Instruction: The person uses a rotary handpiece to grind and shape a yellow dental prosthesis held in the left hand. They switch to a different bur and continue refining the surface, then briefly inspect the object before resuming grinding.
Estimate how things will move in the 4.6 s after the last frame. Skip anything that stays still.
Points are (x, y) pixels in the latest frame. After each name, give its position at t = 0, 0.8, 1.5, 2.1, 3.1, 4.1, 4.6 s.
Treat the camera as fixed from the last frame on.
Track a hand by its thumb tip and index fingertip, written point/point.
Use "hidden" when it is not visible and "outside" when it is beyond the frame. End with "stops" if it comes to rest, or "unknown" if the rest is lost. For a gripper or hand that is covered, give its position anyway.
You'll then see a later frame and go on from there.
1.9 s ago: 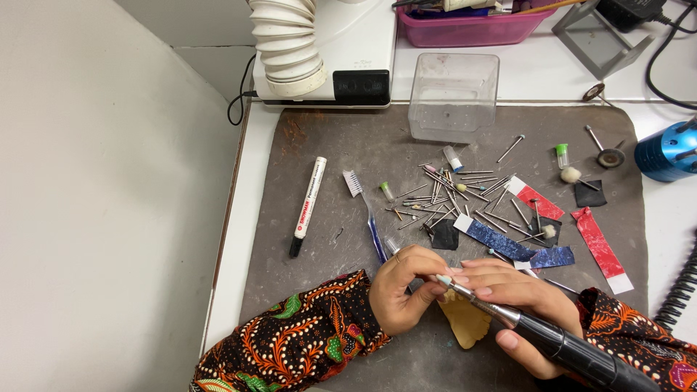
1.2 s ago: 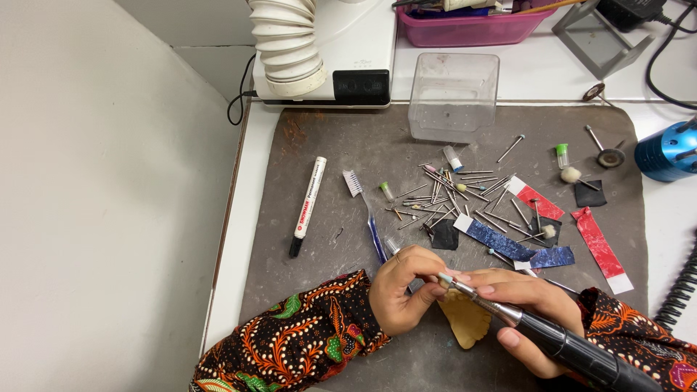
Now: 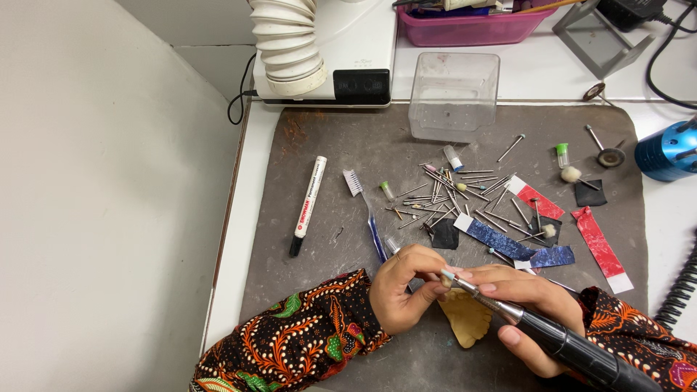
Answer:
right hand: (505, 326)/(487, 288) (512, 325)/(494, 289) (518, 318)/(502, 284) (517, 324)/(498, 290) (516, 325)/(498, 290) (512, 327)/(495, 293) (513, 321)/(496, 287)

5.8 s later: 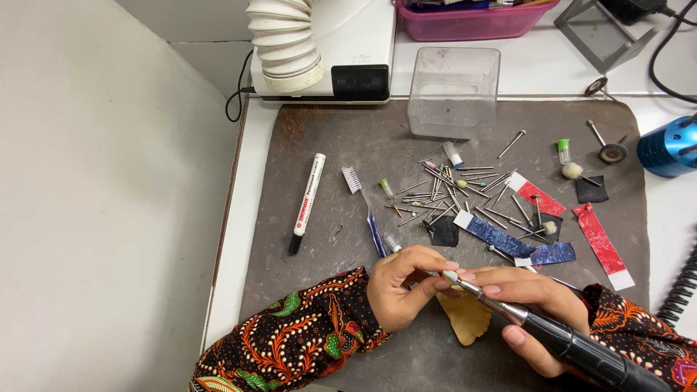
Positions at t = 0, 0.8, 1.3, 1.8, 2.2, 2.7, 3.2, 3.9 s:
black and silver rotary handpiece: (551, 333) (549, 334) (555, 325) (560, 329) (566, 319) (565, 315) (564, 318) (559, 321)
right hand: (510, 324)/(495, 292) (508, 324)/(495, 289) (512, 313)/(501, 276) (519, 318)/(510, 280) (522, 304)/(510, 270) (522, 301)/(510, 267) (520, 303)/(509, 269) (518, 309)/(504, 275)

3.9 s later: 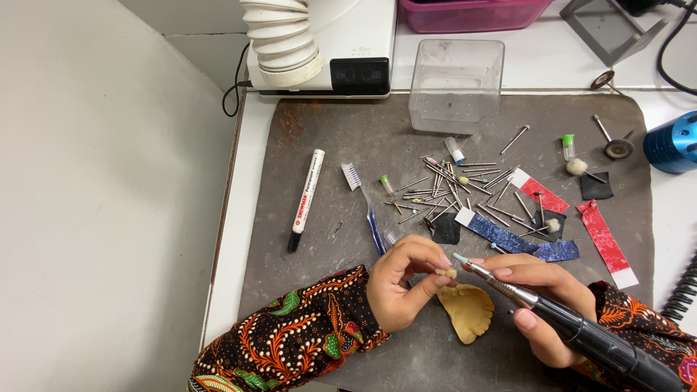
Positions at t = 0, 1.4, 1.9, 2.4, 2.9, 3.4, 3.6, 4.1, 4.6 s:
black and silver rotary handpiece: (563, 320) (560, 326) (562, 319) (560, 325) (560, 324) (559, 320) (554, 325) (544, 338) (542, 338)
left hand: (443, 277)/(440, 263) (446, 277)/(446, 267) (445, 278)/(445, 268) (445, 279)/(445, 267) (445, 280)/(446, 268) (447, 284)/(440, 272) (447, 284)/(433, 273) (445, 282)/(426, 276) (445, 282)/(428, 277)
right hand: (521, 307)/(507, 273) (515, 319)/(495, 288) (520, 308)/(503, 277) (517, 315)/(497, 283) (516, 315)/(495, 283) (515, 306)/(502, 272) (509, 310)/(500, 276) (497, 322)/(493, 288) (496, 326)/(490, 289)

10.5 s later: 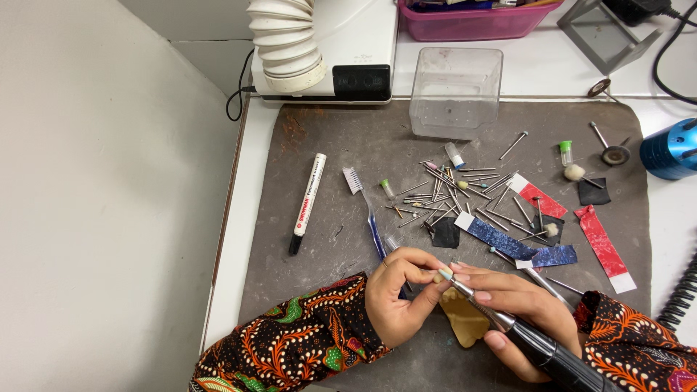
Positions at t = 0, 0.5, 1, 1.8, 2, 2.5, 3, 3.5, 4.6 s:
black and silver rotary handpiece: (535, 345) (537, 341) (541, 333) (532, 342) (530, 342) (540, 332) (535, 340) (527, 344) (528, 340)
right hand: (490, 334)/(482, 300) (491, 326)/(485, 289) (493, 312)/(490, 277) (485, 325)/(478, 293) (485, 325)/(478, 291) (492, 316)/(489, 279) (487, 325)/(484, 291) (477, 329)/(473, 293) (477, 326)/(477, 289)

